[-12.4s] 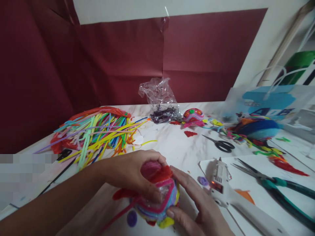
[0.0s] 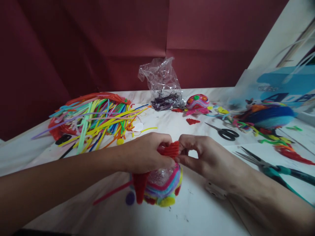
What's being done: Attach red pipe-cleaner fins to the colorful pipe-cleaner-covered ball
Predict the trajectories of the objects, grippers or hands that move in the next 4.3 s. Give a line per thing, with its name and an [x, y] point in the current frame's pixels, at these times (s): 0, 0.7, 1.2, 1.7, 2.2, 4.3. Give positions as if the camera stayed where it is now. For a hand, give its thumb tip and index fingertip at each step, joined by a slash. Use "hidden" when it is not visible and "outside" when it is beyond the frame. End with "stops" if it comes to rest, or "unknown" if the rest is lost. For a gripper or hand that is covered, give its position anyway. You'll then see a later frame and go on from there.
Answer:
colorful pipe-cleaner ball with red fins: [161, 180] [158, 178] [155, 180] [156, 180] [155, 180] [154, 178]
left hand: [174, 163]/[168, 159] [139, 185]/[146, 159] [142, 167]/[145, 164] [142, 169]/[141, 162] [142, 170]/[145, 163] [152, 210]/[150, 159]
right hand: [179, 157]/[178, 160] [175, 158]/[176, 162] [174, 160]/[181, 171] [174, 161]/[183, 171] [175, 162]/[186, 174] unknown

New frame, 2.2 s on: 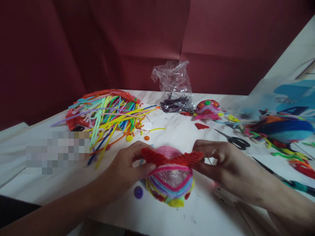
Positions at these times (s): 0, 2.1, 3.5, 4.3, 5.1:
left hand: [157, 165]/[160, 159] [165, 204]/[163, 156] [163, 203]/[162, 158] stops

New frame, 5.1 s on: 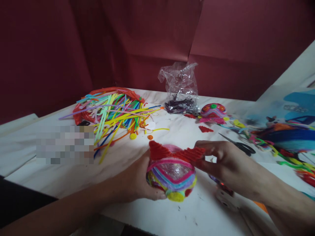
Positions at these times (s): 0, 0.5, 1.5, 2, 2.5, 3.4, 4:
colorful pipe-cleaner ball with red fins: [172, 172] [172, 172] [172, 173] [171, 172] [171, 172] [183, 174] [191, 182]
left hand: [165, 199]/[164, 159] [165, 199]/[165, 160] [165, 200]/[166, 160] [164, 200]/[164, 160] [163, 199]/[165, 159] [165, 182]/[180, 156] [183, 155]/[200, 155]
right hand: [193, 163]/[206, 170] [192, 163]/[204, 170] [193, 159]/[199, 168] [193, 162]/[198, 169] unknown

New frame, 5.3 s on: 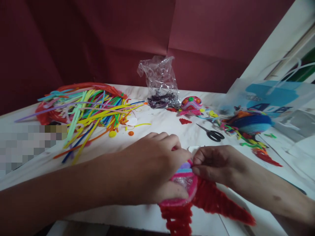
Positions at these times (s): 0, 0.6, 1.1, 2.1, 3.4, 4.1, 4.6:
colorful pipe-cleaner ball with red fins: [179, 184] [178, 182] [177, 181] [179, 181] [184, 170] [181, 166] [182, 166]
left hand: [185, 190]/[186, 166] [180, 182]/[189, 167] [176, 179]/[193, 164] [177, 181]/[195, 169] [173, 161]/[177, 174] [170, 156]/[175, 168] [170, 158]/[177, 170]
right hand: [190, 169]/[195, 175] [195, 171]/[195, 173] [190, 168]/[193, 173] [199, 174]/[197, 178] [196, 172]/[198, 175] [196, 170]/[200, 177] [190, 166]/[201, 169]

